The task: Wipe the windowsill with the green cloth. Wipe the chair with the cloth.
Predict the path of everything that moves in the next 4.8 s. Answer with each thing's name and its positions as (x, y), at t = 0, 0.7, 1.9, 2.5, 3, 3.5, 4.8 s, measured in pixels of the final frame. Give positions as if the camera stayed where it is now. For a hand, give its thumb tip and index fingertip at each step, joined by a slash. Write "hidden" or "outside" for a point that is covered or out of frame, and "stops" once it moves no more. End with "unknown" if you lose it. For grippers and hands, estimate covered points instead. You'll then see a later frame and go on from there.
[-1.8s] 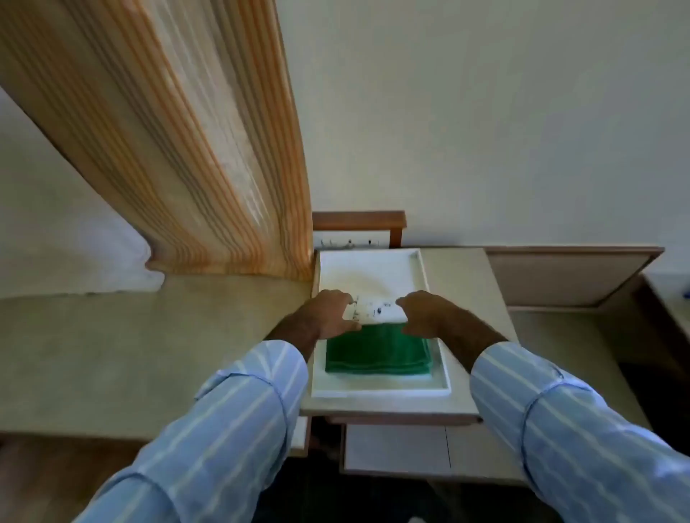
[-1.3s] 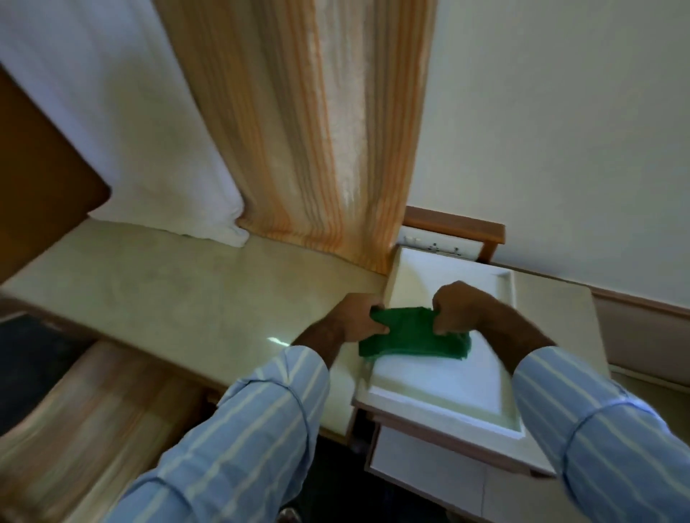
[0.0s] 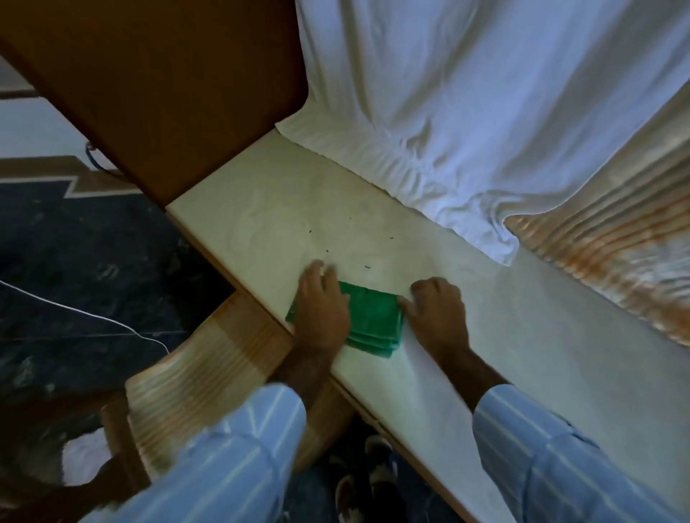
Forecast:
folded green cloth: (354, 317) (356, 275) (383, 239) (385, 239) (347, 257) (362, 279) (201, 408)
left hand: (344, 300)/(328, 272) (384, 309)/(362, 267) (403, 271)/(389, 233) (404, 269)/(394, 232) (375, 286)/(352, 250) (399, 305)/(366, 271) (169, 414)/(161, 410)
right hand: (401, 299)/(413, 301) (440, 281)/(442, 255) (442, 281)/(447, 255) (442, 280)/(447, 253) (442, 280)/(447, 254) (441, 281)/(445, 255) (217, 377)/(229, 369)

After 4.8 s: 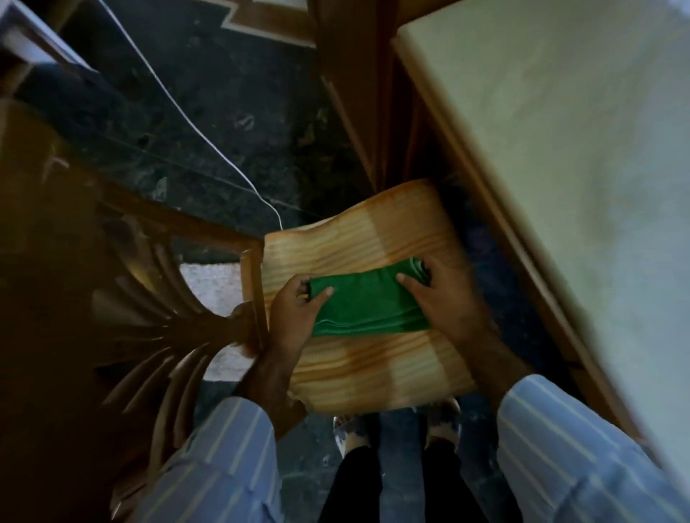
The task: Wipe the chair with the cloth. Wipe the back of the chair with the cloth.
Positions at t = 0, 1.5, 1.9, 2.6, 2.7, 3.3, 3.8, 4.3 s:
folded green cloth: (367, 301) (351, 352) (354, 231) (329, 257) (320, 241) (364, 306) (356, 289) (242, 234)
left hand: (330, 291)/(322, 283) (341, 370)/(351, 348) (340, 247)/(344, 229) (311, 282)/(309, 261) (319, 266)/(321, 252) (336, 302)/(326, 281) (324, 286)/(319, 283) (175, 188)/(150, 171)
right hand: (399, 276)/(409, 272) (407, 260)/(413, 236) (409, 258)/(412, 236) (410, 258)/(413, 235) (409, 259)/(412, 236) (374, 262)/(377, 266) (381, 269)/(384, 270) (287, 230)/(286, 211)

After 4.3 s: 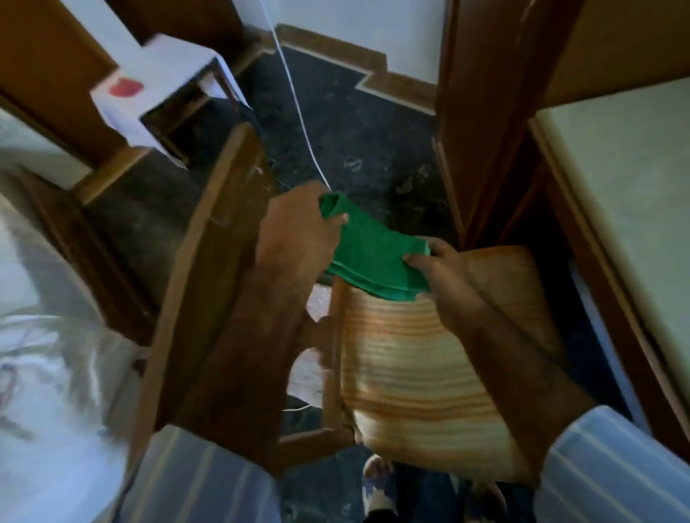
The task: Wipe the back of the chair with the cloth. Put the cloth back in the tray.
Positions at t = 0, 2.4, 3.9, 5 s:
folded green cloth: (372, 253) (274, 205) hidden hidden
left hand: (346, 207)/(330, 191) (252, 218)/(213, 173) outside unknown
right hand: (403, 260)/(405, 245) (283, 220)/(281, 201) unknown

